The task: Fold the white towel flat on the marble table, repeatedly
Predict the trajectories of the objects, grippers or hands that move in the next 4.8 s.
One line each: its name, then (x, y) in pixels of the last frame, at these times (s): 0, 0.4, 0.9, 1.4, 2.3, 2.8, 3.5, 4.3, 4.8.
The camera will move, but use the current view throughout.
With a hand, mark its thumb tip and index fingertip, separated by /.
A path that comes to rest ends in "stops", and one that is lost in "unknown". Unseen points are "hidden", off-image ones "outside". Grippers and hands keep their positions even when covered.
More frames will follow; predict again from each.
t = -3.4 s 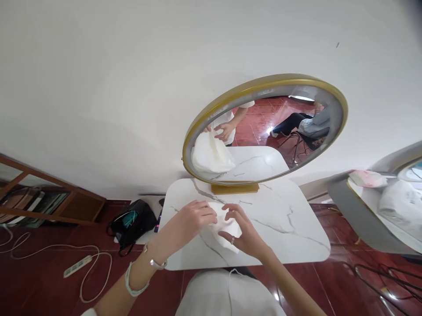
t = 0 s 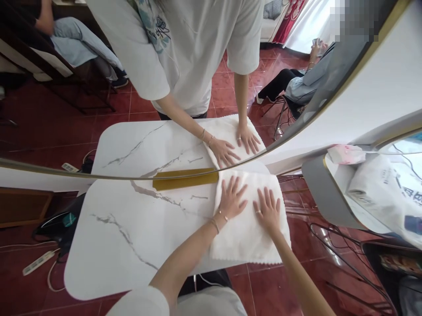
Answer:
white towel: (249, 221) (247, 230) (250, 199) (251, 224) (221, 226) (193, 230) (149, 224) (124, 237) (127, 262)
left hand: (248, 201)/(248, 185) (245, 218)/(245, 200) (248, 180)/(251, 169) (251, 267)/(256, 243) (215, 203)/(213, 189) (188, 205)/(183, 189) (139, 196)/(135, 184) (105, 216)/(97, 205) (108, 267)/(87, 259)
right hand: (256, 203)/(259, 189) (253, 223)/(257, 208) (259, 185)/(260, 174) (266, 232)/(273, 220) (228, 216)/(234, 202) (200, 202)/(205, 187) (145, 201)/(147, 186) (117, 210)/(117, 201) (131, 302)/(114, 279)

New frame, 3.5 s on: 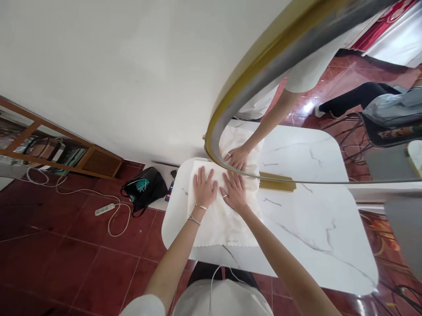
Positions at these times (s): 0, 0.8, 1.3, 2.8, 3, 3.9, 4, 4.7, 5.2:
white towel: (223, 209) (201, 212) (204, 234) (248, 229) (254, 221) (326, 252) (325, 251) (364, 292) (378, 309)
left hand: (215, 181)/(213, 169) (189, 189)/(183, 178) (189, 233)/(179, 220) (236, 206)/(234, 191) (240, 197)/(235, 185) (306, 216)/(304, 202) (305, 212)/(302, 201) (352, 243)/(363, 249) (392, 263)/(385, 260)
right hand: (221, 188)/(224, 174) (196, 188)/(195, 179) (203, 270)/(194, 245) (246, 230)/(243, 211) (250, 217)/(246, 200) (325, 253)/(330, 237) (326, 249)/(329, 234) (381, 260)/(368, 252) (420, 285)/(394, 273)

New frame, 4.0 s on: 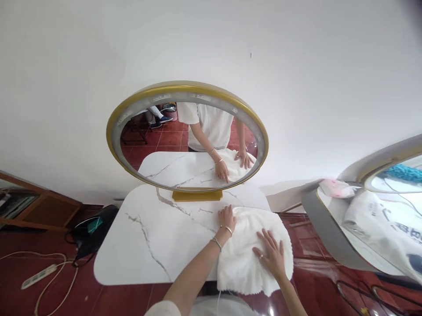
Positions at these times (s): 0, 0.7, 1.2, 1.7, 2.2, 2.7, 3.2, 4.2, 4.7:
white towel: (252, 250) (245, 262) (229, 262) (215, 248) (228, 240) (222, 211) (226, 159) (225, 126) (222, 184)
left hand: (233, 217)/(233, 209) (236, 226)/(247, 230) (233, 225)/(235, 226) (205, 211)/(211, 216) (184, 218)/(180, 223) (197, 178)/(201, 181) (231, 150)/(246, 141) (236, 121)/(245, 109) (215, 187)/(221, 187)
right hand: (255, 248)/(257, 234) (253, 233)/(246, 230) (248, 236)/(241, 234) (253, 241)/(257, 238) (271, 236)/(274, 239) (268, 191)/(268, 189) (242, 163)/(265, 157) unknown

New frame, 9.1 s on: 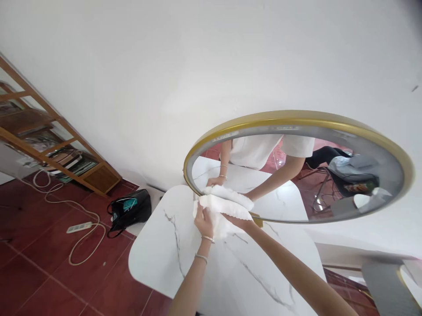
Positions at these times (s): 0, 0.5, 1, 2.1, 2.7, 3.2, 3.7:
white towel: (223, 212) (290, 148) (239, 229) outside (264, 309) outside outside
left hand: (204, 208)/(206, 204) (230, 157)/(239, 147) (217, 229)/(221, 225) (248, 290)/(232, 290) (225, 271)/(213, 271) (269, 283)/(257, 284) (301, 289)/(286, 289)

